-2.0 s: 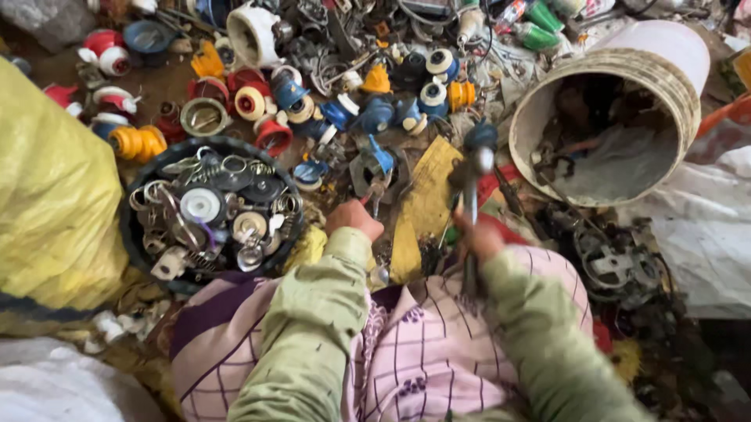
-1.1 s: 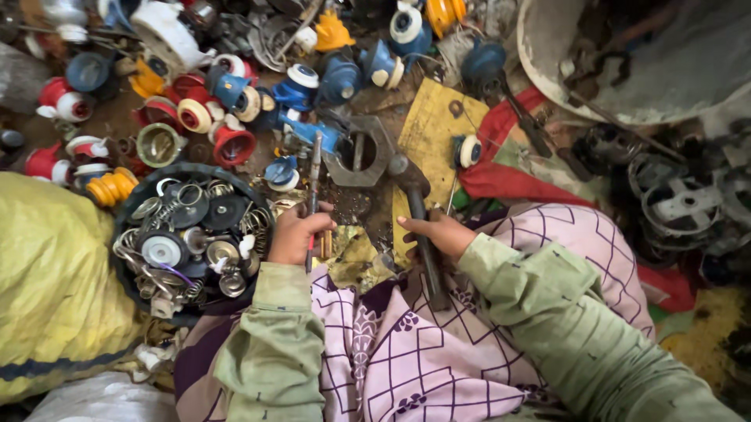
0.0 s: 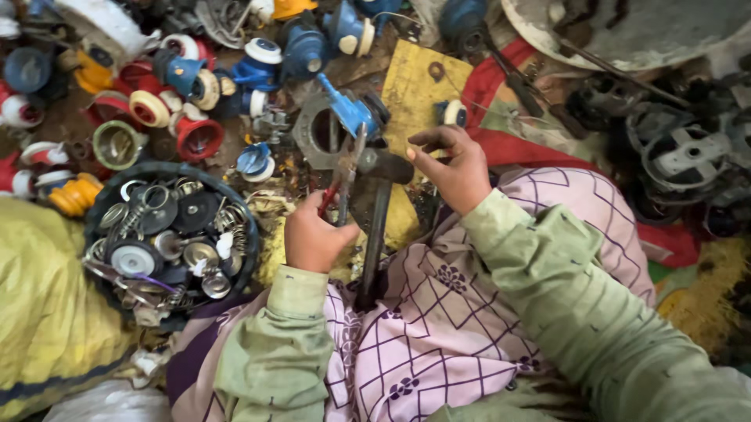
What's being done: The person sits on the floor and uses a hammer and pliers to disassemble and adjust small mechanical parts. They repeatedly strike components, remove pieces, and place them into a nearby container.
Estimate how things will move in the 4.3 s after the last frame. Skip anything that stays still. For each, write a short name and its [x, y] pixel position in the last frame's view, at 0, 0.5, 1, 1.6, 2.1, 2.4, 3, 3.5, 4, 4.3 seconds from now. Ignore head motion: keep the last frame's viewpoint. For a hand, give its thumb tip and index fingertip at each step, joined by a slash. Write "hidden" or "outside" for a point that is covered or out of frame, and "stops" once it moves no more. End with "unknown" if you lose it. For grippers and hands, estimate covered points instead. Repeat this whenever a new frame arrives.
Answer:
red-handled pliers: [343, 182] [375, 187] [377, 186] [374, 185] [347, 183] [312, 173] stops
blue gas regulator with nozzle: [353, 114] [395, 124] [397, 126] [394, 128] [361, 127] [317, 125] [315, 135] stops
left hand: [354, 222]/[336, 201] [375, 232]/[358, 207] [376, 233]/[361, 212] [370, 231]/[349, 206] [355, 229]/[341, 216] [329, 215]/[313, 214] [321, 215]/[302, 209] [319, 213]/[299, 204] [319, 213]/[301, 203] [322, 213]/[303, 198]
right hand: [411, 155]/[416, 142] [419, 151]/[428, 144] [422, 151]/[429, 144] [430, 147]/[439, 140] [451, 118]/[450, 116] [434, 135]/[435, 136] [353, 206]/[348, 193] [358, 204]/[357, 200] [357, 210]/[363, 208] [351, 211]/[350, 203]

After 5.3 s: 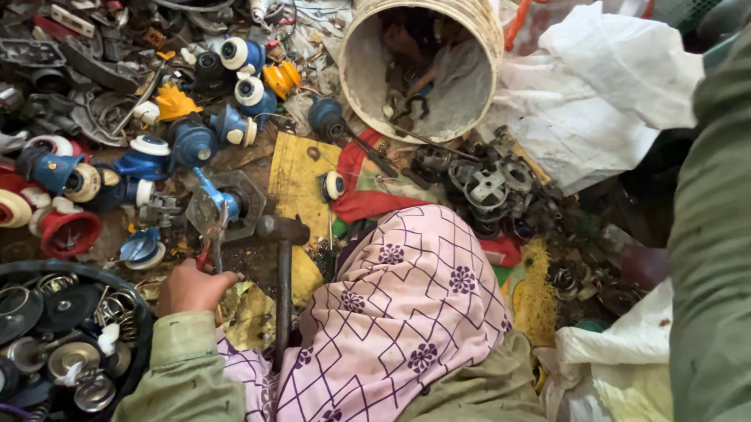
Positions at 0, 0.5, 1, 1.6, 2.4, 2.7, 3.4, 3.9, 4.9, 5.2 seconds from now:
metal hammer: [284, 275] [284, 275] [284, 275] [284, 275] [284, 275] [284, 275] [293, 254] [311, 254] [299, 201] [456, 193]
red-handled pliers: [215, 240] [215, 241] [199, 240] [226, 232] [222, 234] [202, 221] [223, 235] stops
blue gas regulator with nozzle: [219, 203] [220, 202] [209, 197] [216, 191] [215, 192] [197, 174] [216, 194] [216, 195] [213, 196] [209, 201]
left hand: [232, 278]/[206, 276] [236, 277]/[205, 270] [222, 272]/[210, 271] [251, 261]/[223, 255] [232, 257]/[202, 267] [230, 242]/[218, 259] [237, 274]/[210, 266] [229, 272]/[203, 261] [216, 273]/[202, 261] [213, 269]/[204, 260]
right hand: [640, 56]/[654, 48] [624, 45]/[640, 35] [295, 231]/[316, 199] [276, 277]/[286, 270] [267, 281]/[279, 284] [267, 281]/[277, 283] [282, 259]/[285, 264] [305, 257]/[309, 269] [303, 234]/[315, 238] [479, 152]/[454, 169]

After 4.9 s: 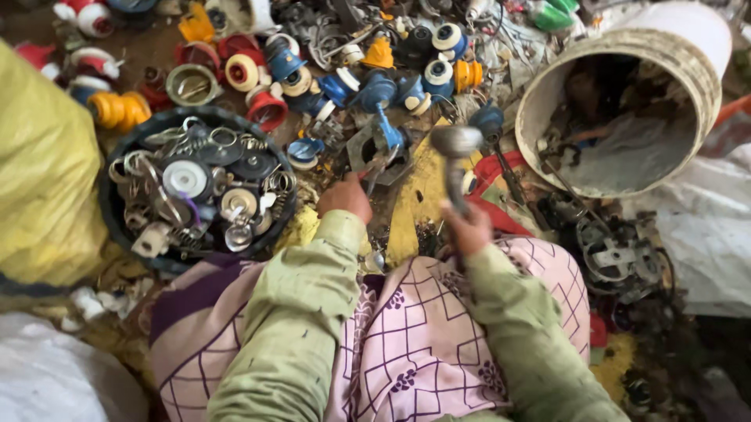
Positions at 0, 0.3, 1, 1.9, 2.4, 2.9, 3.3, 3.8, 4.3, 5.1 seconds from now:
metal hammer: [455, 176] [674, 222] [417, 126] [430, 147] [438, 160] [445, 213] [440, 210] stops
red-handled pliers: [375, 170] [375, 171] [373, 175] [373, 173] [369, 172] [374, 165] [394, 160] [385, 153] [358, 103] [392, 139]
blue gas regulator with nozzle: [388, 137] [384, 139] [390, 140] [385, 140] [381, 141] [389, 131] [419, 110] [412, 106] [379, 11] [414, 81]
left hand: [357, 199]/[349, 184] [356, 194]/[351, 184] [356, 193]/[352, 185] [358, 200]/[351, 188] [351, 195]/[347, 189] [365, 199]/[352, 164] [376, 191]/[383, 148] [362, 189]/[377, 147] [348, 141]/[353, 111] [373, 166]/[391, 128]
right hand: [445, 204]/[449, 214] [743, 192]/[679, 203] [427, 155]/[435, 185] unknown

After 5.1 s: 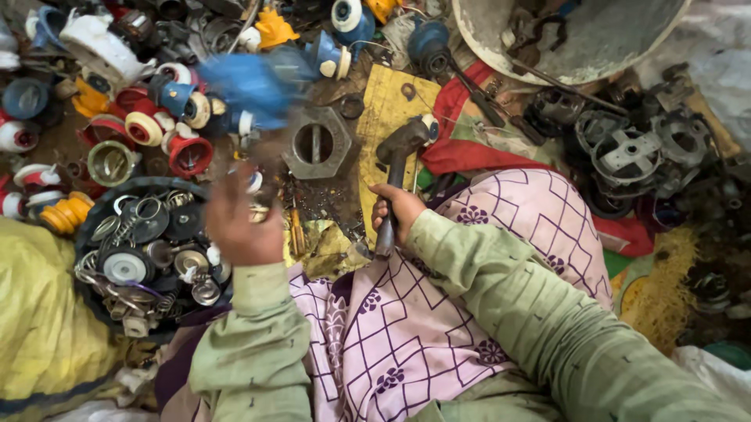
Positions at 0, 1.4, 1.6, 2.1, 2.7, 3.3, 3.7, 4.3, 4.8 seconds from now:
metal hammer: [394, 176] [358, 184] [379, 185] [389, 183] stops
red-handled pliers: [264, 164] [296, 185] [295, 184] [291, 176] [292, 213] [277, 208] [282, 201] [293, 206] [290, 202]
blue gas regulator with nozzle: [252, 89] [301, 142] [302, 140] [305, 126] [316, 178] [293, 168] [307, 161] [306, 168] [307, 161]
left hand: [266, 196]/[245, 162] [302, 222]/[277, 189] [303, 218]/[281, 190] [290, 217]/[271, 171] [285, 246]/[278, 208] [276, 253]/[265, 207] [280, 244]/[265, 201] [290, 246]/[272, 205] [298, 232]/[274, 211]
right hand: [372, 187]/[386, 199] [350, 213]/[368, 218] [363, 196]/[383, 206] [371, 182]/[386, 195] stops

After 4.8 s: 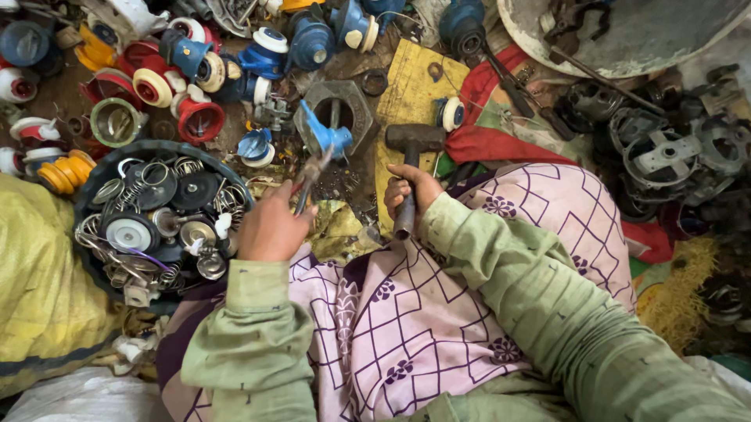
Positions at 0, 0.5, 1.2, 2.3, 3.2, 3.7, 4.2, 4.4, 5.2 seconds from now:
red-handled pliers: [309, 178] [311, 165] [305, 182] [319, 182] [284, 168] [301, 162] [296, 189] [306, 210] [331, 226]
blue gas regulator with nozzle: [330, 136] [319, 117] [316, 142] [314, 141] [297, 117] [330, 114] [327, 130] [326, 181] [326, 181]
left hand: [316, 211]/[291, 187] [304, 208]/[294, 164] [283, 218]/[291, 180] [322, 225]/[296, 176] [277, 207]/[266, 161] [324, 193]/[305, 165] [286, 182]/[311, 186] [293, 203]/[314, 207] [332, 224]/[342, 223]

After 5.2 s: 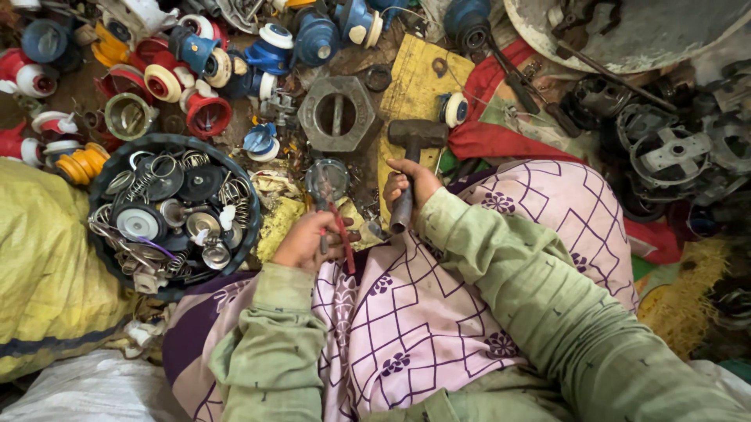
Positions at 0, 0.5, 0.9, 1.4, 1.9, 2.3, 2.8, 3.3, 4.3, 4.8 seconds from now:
red-handled pliers: [331, 219] [323, 216] [317, 214] [318, 214] [318, 215] [316, 214] [321, 209] [337, 215] [327, 214] [327, 214]
left hand: [331, 217]/[342, 217] [318, 212]/[340, 209] [310, 220]/[324, 212] [320, 235]/[332, 206] [322, 232]/[330, 214] [319, 234]/[328, 214] [323, 225]/[330, 207] [345, 225]/[342, 216] [330, 225]/[330, 211] [334, 212]/[339, 207]

